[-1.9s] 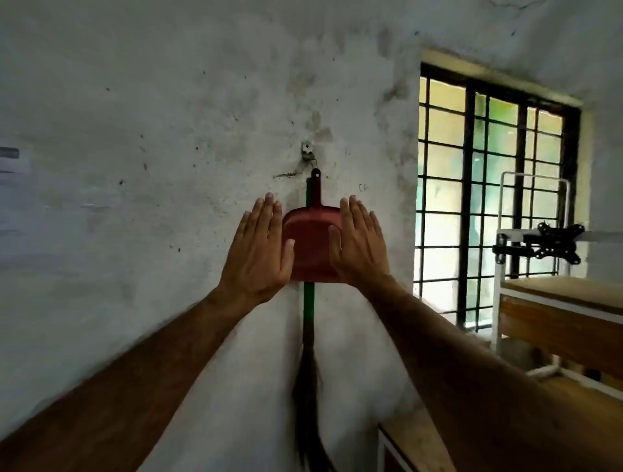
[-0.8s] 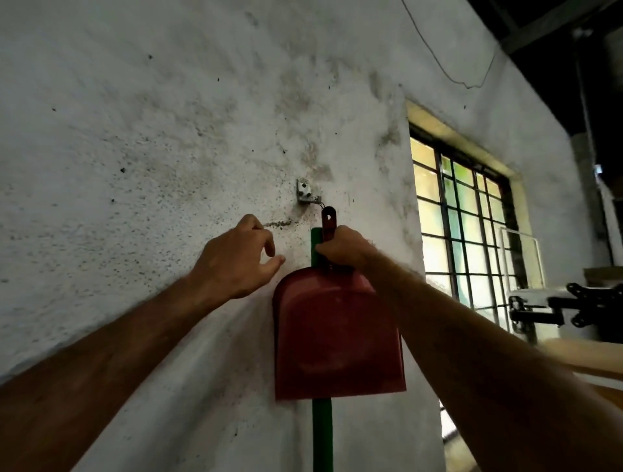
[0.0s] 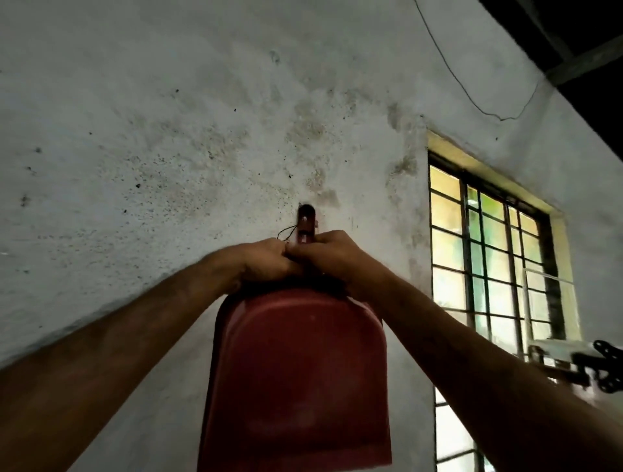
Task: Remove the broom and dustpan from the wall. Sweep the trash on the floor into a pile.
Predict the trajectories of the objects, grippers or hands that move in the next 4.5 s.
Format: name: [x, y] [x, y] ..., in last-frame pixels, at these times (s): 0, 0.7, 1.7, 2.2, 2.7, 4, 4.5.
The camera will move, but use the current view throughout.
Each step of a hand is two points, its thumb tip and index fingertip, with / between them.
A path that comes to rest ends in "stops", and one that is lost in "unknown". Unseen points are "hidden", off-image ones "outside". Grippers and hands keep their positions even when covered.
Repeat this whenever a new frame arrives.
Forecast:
red plastic dustpan: [297, 375] [211, 397] outside hidden hidden hidden hidden
grass broom with green handle: [293, 452] [297, 392] outside hidden hidden hidden hidden
left hand: [315, 274]/[315, 272] [269, 297]/[262, 317] outside unknown
right hand: [285, 247]/[291, 257] [289, 300]/[305, 301] outside unknown

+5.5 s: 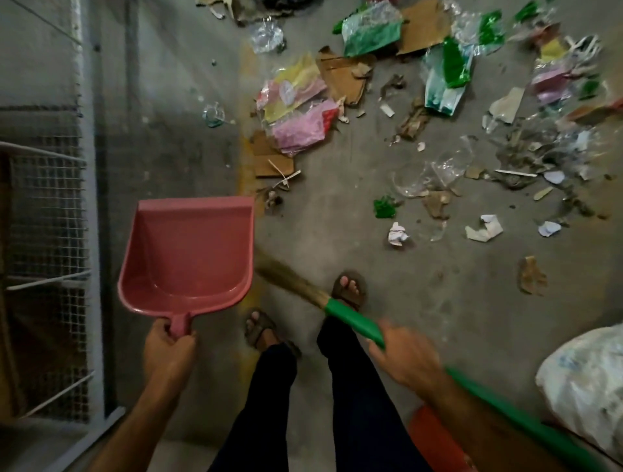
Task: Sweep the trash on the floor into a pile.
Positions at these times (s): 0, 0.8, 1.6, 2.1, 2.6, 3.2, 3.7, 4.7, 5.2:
red plastic dustpan: [189, 259] [257, 221] [281, 230] [212, 238] [206, 246] [101, 271] [103, 190] [134, 138] [191, 26]
grass broom with green handle: [350, 317] [456, 201] [537, 235] [363, 282] [462, 227] [236, 255] [350, 156] [278, 113] [400, 97]
pink and yellow plastic wrapper: [297, 105] [345, 43] [337, 18] [337, 18] [337, 18] [337, 18] [337, 18] [337, 18] outside
brown cardboard piece: [343, 76] [343, 76] [343, 76] [343, 76] [343, 76] [343, 76] [343, 76] [343, 76] [402, 17]
left hand: [195, 335]/[187, 330] [250, 298]/[247, 289] [257, 308]/[256, 299] [207, 324]/[202, 318] [197, 326]/[197, 316] [103, 345]/[92, 336] [87, 259]/[89, 250] [136, 191]/[127, 203] [161, 94]/[162, 92]
right hand: [369, 338]/[382, 333] [462, 228]/[477, 237] [544, 265]/[564, 272] [378, 302]/[392, 299] [463, 254]/[481, 269] [248, 268]/[263, 262] [342, 177]/[365, 201] [280, 129]/[298, 143] [400, 129]/[410, 149]

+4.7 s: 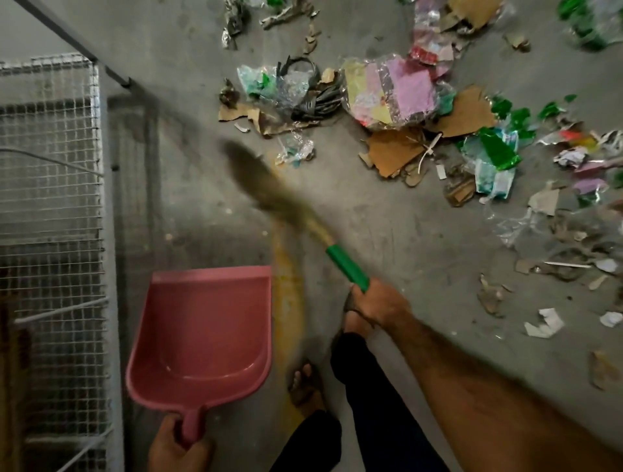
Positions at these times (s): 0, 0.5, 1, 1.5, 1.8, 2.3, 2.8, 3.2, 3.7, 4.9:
red plastic dustpan: [202, 339] [277, 229] [293, 209] [205, 174] [142, 149] [175, 109] [165, 68] [120, 81] [215, 67] outside
grass broom with green handle: [344, 263] [505, 271] [512, 306] [380, 274] [281, 207] [404, 198] [399, 198] [253, 153] [363, 153] [292, 60]
pink and yellow plastic wrapper: [389, 92] [476, 30] [416, 50] stops
brown cardboard piece: [394, 151] [451, 131] [481, 153] stops
tangled grey cord bundle: [307, 92] [307, 92] [307, 92] [307, 92] [307, 92] [323, 57] outside outside [381, 23] [439, 131]
crumpled green and clear wrapper: [258, 82] [258, 82] [258, 82] [258, 82] [258, 82] [258, 82] [258, 82] [258, 82] [335, 58] outside
left hand: [224, 434]/[199, 425] [261, 329]/[254, 315] [253, 315]/[255, 300] [182, 278]/[179, 260] [113, 234]/[107, 217] [119, 180]/[118, 163] [97, 140]/[106, 117] [86, 146]/[83, 124] [181, 117]/[176, 105] outside
right hand: [352, 286]/[369, 293] [524, 321]/[532, 335] [527, 343]/[540, 362] [409, 321]/[421, 319] [295, 220]/[306, 225] [398, 222]/[410, 252] [398, 271]/[406, 264] [260, 158]/[279, 170] [356, 172]/[359, 197] [307, 77]/[324, 100]

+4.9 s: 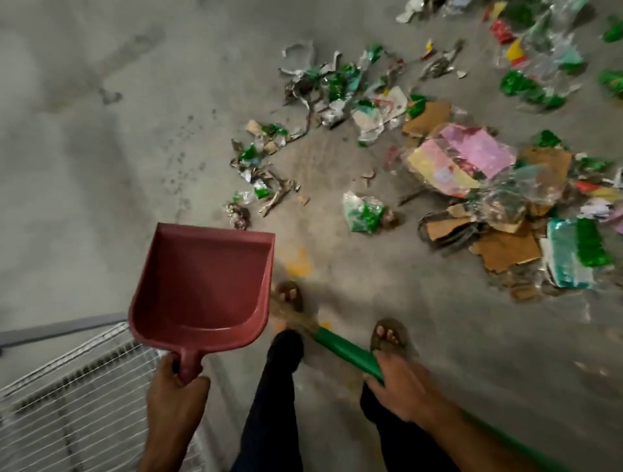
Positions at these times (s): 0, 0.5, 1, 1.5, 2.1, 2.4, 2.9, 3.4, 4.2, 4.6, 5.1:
red plastic dustpan: [202, 290] [198, 288] [232, 240] [195, 216] [201, 210] [272, 175] [310, 107] [182, 66] [219, 60] [246, 27] [195, 19]
grass broom with green handle: [336, 344] [321, 294] [431, 330] [352, 327] [321, 244] [423, 260] [476, 257] [319, 183] [356, 190] [380, 188] [263, 165]
pink and yellow plastic wrapper: [460, 161] [460, 161] [460, 161] [460, 161] [460, 161] [460, 161] [519, 122] [496, 108] [496, 108] [505, 84] [507, 123]
left hand: [206, 383]/[201, 365] [175, 362]/[175, 348] [184, 307]/[191, 290] [157, 288]/[159, 273] [172, 270]/[173, 256] [232, 226]/[239, 212] [253, 154]/[266, 142] [129, 115]/[143, 103] [161, 90]/[177, 81] [191, 59]/[203, 54] [138, 45]/[152, 48]
right hand: [361, 371]/[376, 362] [328, 315]/[346, 325] [418, 384]/[415, 401] [347, 391]/[371, 397] [324, 263]/[340, 274] [413, 286]/[417, 308] [462, 312]/[462, 330] [326, 215]/[338, 224] [337, 200]/[332, 228] [346, 218]/[334, 232] [256, 187]/[265, 201]

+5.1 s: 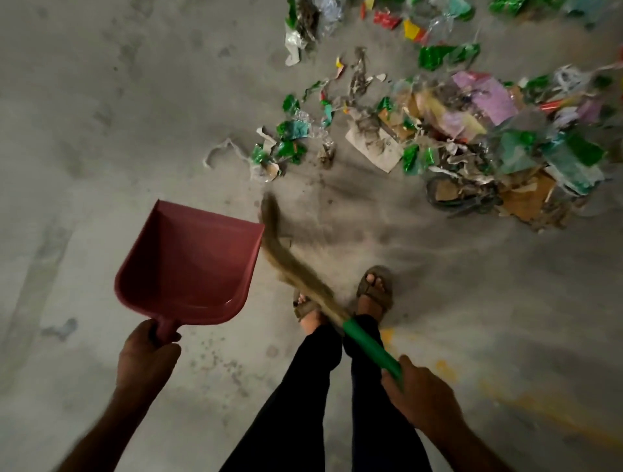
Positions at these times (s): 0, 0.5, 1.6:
red plastic dustpan: [190, 266] [226, 265] [200, 244]
grass broom with green handle: [358, 335] [450, 296] [314, 222]
left hand: [172, 355]/[177, 334] [210, 348]/[213, 331] [199, 324]/[201, 304]
right hand: [385, 369]/[400, 373] [455, 332]/[468, 353] [326, 238]/[339, 241]

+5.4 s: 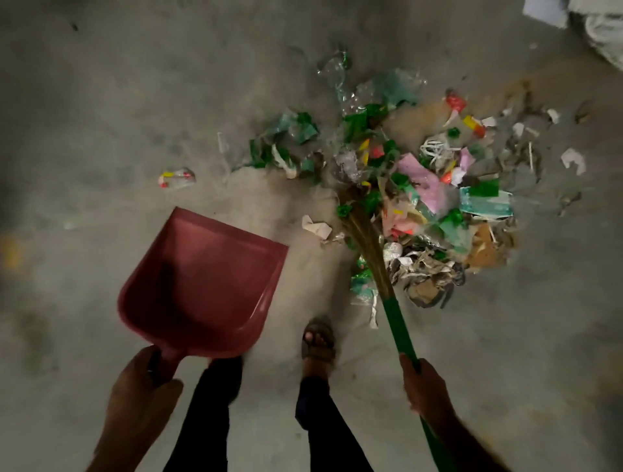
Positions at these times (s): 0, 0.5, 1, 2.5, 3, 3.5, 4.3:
red plastic dustpan: [202, 287] [131, 262] [77, 254] [199, 125] [185, 122] [121, 62] [222, 10]
grass broom with green handle: [394, 313] [368, 340] [240, 290] hidden hidden [252, 221] [336, 156]
left hand: [184, 386]/[177, 367] [70, 362]/[73, 339] [11, 351]/[18, 327] [131, 188]/[141, 172] [107, 164]/[119, 153] [31, 103]/[54, 88] [152, 31]/[166, 17]
right hand: [400, 357]/[405, 378] [410, 433]/[418, 451] [258, 328]/[279, 326] unknown

